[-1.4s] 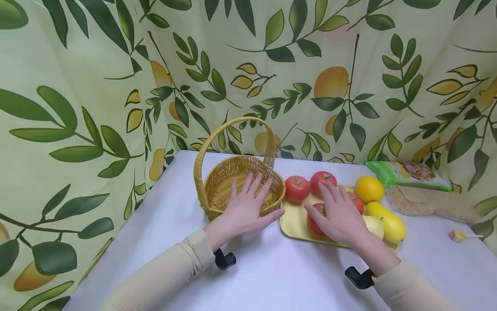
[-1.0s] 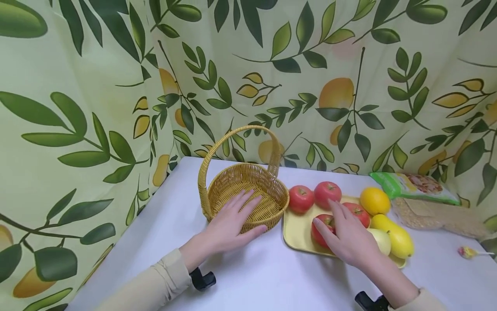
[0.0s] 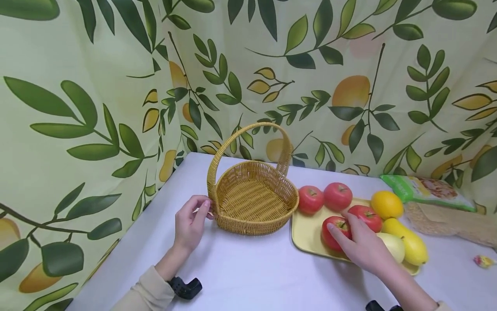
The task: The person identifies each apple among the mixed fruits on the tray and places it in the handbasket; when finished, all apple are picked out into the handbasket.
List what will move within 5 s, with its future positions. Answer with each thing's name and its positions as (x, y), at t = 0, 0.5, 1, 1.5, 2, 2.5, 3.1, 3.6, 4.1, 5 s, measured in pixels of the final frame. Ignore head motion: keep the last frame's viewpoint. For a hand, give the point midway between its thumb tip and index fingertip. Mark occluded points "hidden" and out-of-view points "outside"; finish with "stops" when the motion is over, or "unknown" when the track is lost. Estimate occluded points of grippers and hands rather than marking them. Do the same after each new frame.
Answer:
red apple: (335, 233) (335, 233) (335, 233) (325, 232) (323, 231) (322, 224) (318, 207) (306, 199) (295, 194) (282, 184)
left hand: (211, 203) (214, 203) (217, 206) (216, 208) stops
right hand: (339, 221) (337, 221) (331, 223) (329, 227) (328, 225) (328, 220) (323, 201) (310, 193) (300, 187) (285, 179)

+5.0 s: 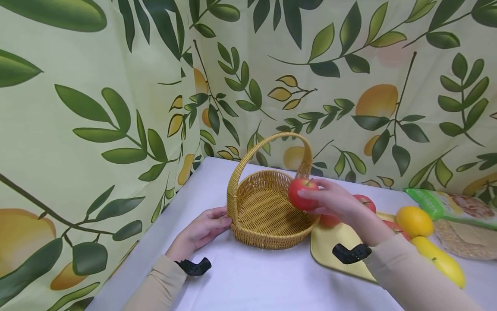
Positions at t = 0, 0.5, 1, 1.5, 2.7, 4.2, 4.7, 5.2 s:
red apple: (304, 194) (299, 193) (295, 192) (291, 189) (280, 193) (273, 195) stops
right hand: (306, 188) (301, 188) (298, 186) (293, 184) (281, 189) (272, 189) (273, 189) (276, 186)

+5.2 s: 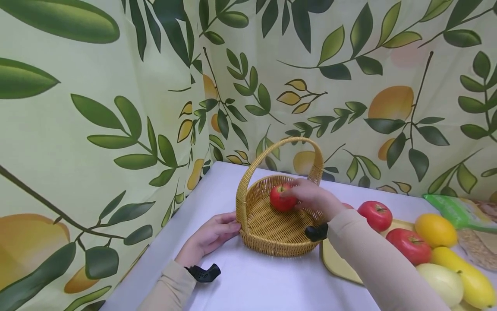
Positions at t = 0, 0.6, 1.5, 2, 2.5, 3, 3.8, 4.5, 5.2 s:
pinkish red apple: (346, 206) (346, 206) (346, 206) (346, 206) (346, 206) (346, 206) (346, 206) (353, 217) (355, 220)
right hand: (286, 191) (294, 193) (311, 194) (341, 207) (355, 210) (358, 208) (353, 212) (353, 217) (353, 219)

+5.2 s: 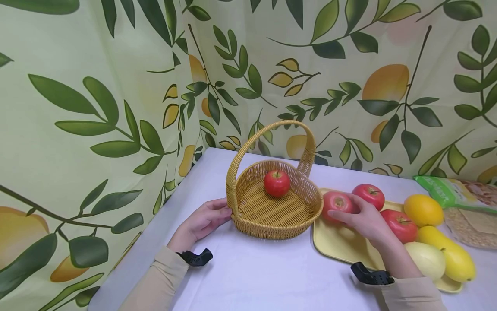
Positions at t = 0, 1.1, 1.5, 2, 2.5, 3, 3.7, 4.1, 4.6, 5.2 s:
pinkish red apple: (337, 208) (340, 210) (346, 205) (345, 197) (338, 193) (332, 191) (315, 193) (309, 192) (303, 191) (292, 191)
right hand: (344, 204) (347, 206) (354, 201) (351, 194) (346, 189) (339, 188) (322, 190) (316, 188) (310, 187) (299, 187)

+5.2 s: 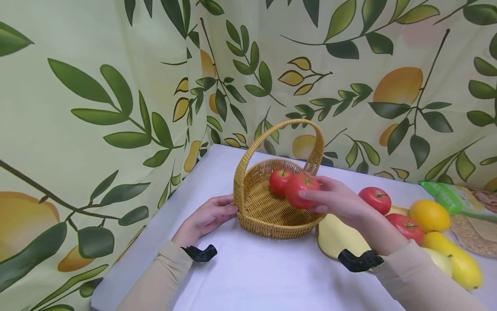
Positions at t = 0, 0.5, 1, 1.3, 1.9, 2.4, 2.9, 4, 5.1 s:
pinkish red apple: (302, 191) (298, 188) (292, 186) (293, 182) (288, 179) (286, 178) (283, 178) (276, 181) (266, 187)
right hand: (307, 187) (302, 185) (295, 182) (297, 177) (292, 175) (289, 174) (286, 173) (277, 178) (269, 183)

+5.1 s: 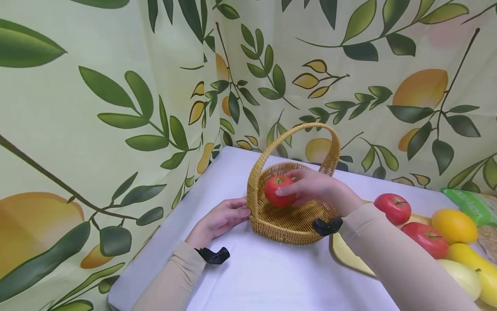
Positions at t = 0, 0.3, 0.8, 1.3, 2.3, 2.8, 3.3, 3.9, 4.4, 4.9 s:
pinkish red apple: (280, 191) (274, 194) (271, 198) stops
right hand: (282, 187) (277, 190) (270, 195) (268, 198) (270, 198) (273, 199) (279, 196) (293, 196) (314, 194) (343, 194)

